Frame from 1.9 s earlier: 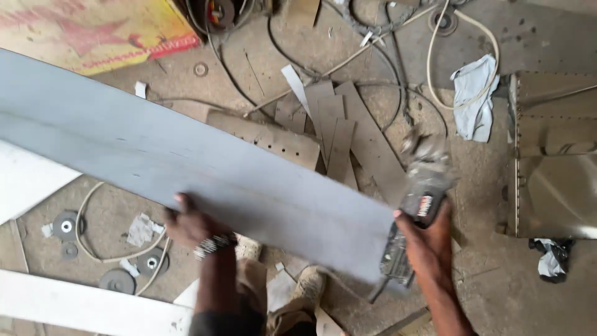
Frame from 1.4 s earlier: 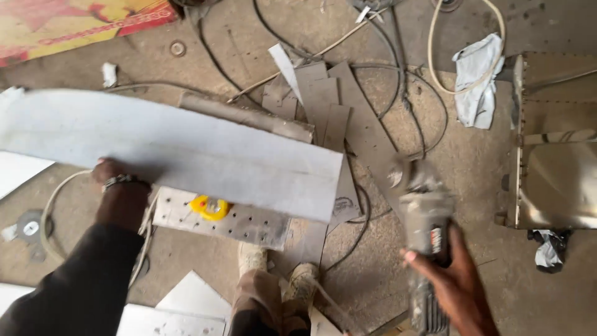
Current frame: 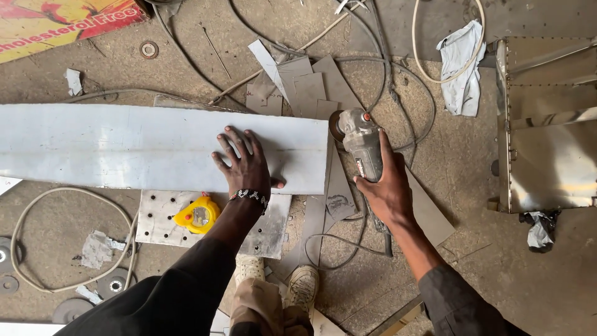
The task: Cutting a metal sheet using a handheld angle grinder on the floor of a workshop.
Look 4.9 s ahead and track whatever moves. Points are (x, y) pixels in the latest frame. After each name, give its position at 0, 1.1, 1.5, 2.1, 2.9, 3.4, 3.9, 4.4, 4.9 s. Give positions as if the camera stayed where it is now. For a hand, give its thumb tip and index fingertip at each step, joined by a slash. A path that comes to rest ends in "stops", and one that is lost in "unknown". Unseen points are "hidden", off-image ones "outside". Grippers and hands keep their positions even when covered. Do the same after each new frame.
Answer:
long tapered metal sheet: (149, 147) (158, 153) (162, 156) (160, 154) (157, 155) (164, 152) (162, 150) (155, 146) (146, 145)
gray angle grinder: (365, 159) (365, 209) (361, 230) (374, 236) (366, 189) (357, 244) (374, 270) (377, 232) (375, 182)
right hand: (359, 181)/(385, 132) (357, 231)/(380, 186) (355, 253)/(379, 212) (364, 259)/(396, 220) (363, 213)/(381, 169) (355, 270)/(377, 236) (376, 268)/(370, 238) (376, 231)/(374, 199) (372, 176)/(369, 154)

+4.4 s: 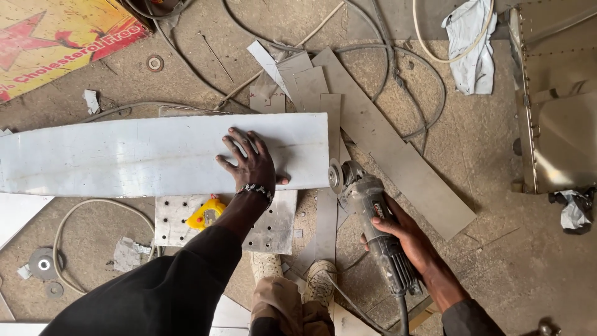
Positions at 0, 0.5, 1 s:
long tapered metal sheet: (157, 157) (148, 156) (139, 156)
gray angle grinder: (376, 224) (370, 173) (379, 153)
left hand: (286, 184)/(248, 133) (284, 184)/(247, 133) (226, 152)/(216, 140)
right hand: (373, 223)/(373, 190) (364, 167)/(363, 145) (383, 152)/(374, 131)

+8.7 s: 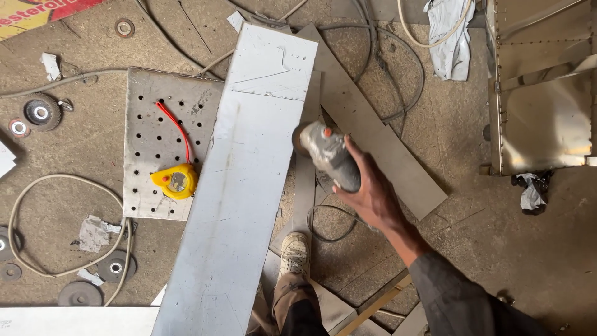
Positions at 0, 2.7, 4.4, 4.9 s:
gray angle grinder: (336, 163) (314, 237) (349, 63) (330, 128)
right hand: (337, 188)/(348, 135) (325, 260)/(324, 219) (329, 54)/(365, 19) (308, 133)/(345, 86)

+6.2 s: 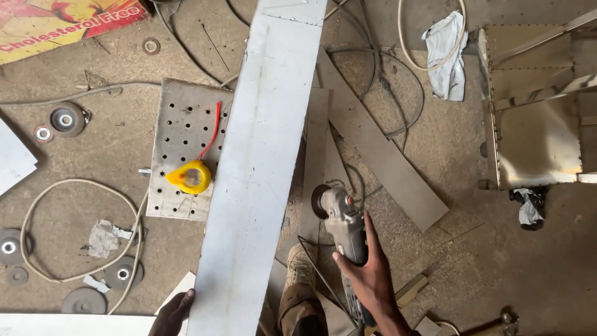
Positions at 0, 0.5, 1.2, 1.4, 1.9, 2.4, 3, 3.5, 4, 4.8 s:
long tapered metal sheet: (258, 163) (258, 162) (260, 148) (260, 148) (262, 146) (262, 147) (265, 143) (262, 145) stops
gray angle grinder: (347, 238) (340, 159) (329, 167) (324, 183) (323, 195) (334, 158) (327, 222) (329, 195) (335, 153) (327, 239)
left hand: (191, 291)/(198, 305) (190, 280)/(194, 280) (203, 242)/(197, 274) (206, 240)/(202, 271) (210, 238)/(213, 263) (214, 232)/(214, 243) (218, 227)/(209, 251) (216, 244)/(214, 254) stops
right hand: (334, 255)/(369, 211) (328, 168)/(361, 126) (322, 188)/(344, 142) (319, 206)/(341, 160) (323, 219)/(337, 176) (327, 180)/(347, 135) (330, 248)/(341, 207) (330, 220)/(342, 177) (331, 178)/(349, 134) (330, 265)/(340, 224)

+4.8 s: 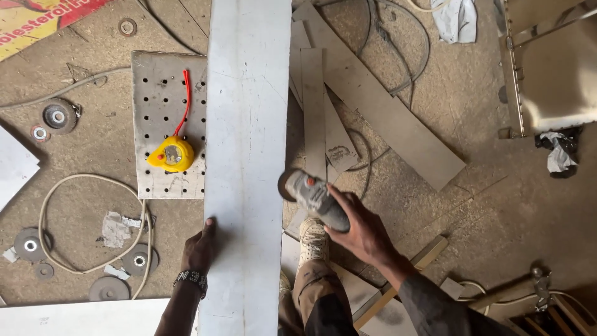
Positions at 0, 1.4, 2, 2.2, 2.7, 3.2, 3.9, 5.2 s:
long tapered metal sheet: (246, 117) (250, 115) (251, 109) (250, 107) (246, 120) (240, 133) (235, 139) (228, 145)
gray angle grinder: (321, 203) (333, 289) (332, 222) (334, 195) (327, 154) (322, 228) (316, 214) (328, 240)
left hand: (208, 217)/(212, 227) (214, 217)/(221, 229) (217, 216)/(227, 233) (218, 214)/(227, 227) (212, 247)/(224, 251) (201, 238)/(202, 271) (191, 229)/(196, 248) (188, 247)/(202, 246)
right hand: (327, 231)/(333, 186) (330, 272)/(324, 241) (327, 205)/(315, 196) (331, 179)/(332, 166) (315, 159)/(343, 106) (320, 257)/(331, 201) (312, 237)/(321, 176) (325, 271)/(337, 201)

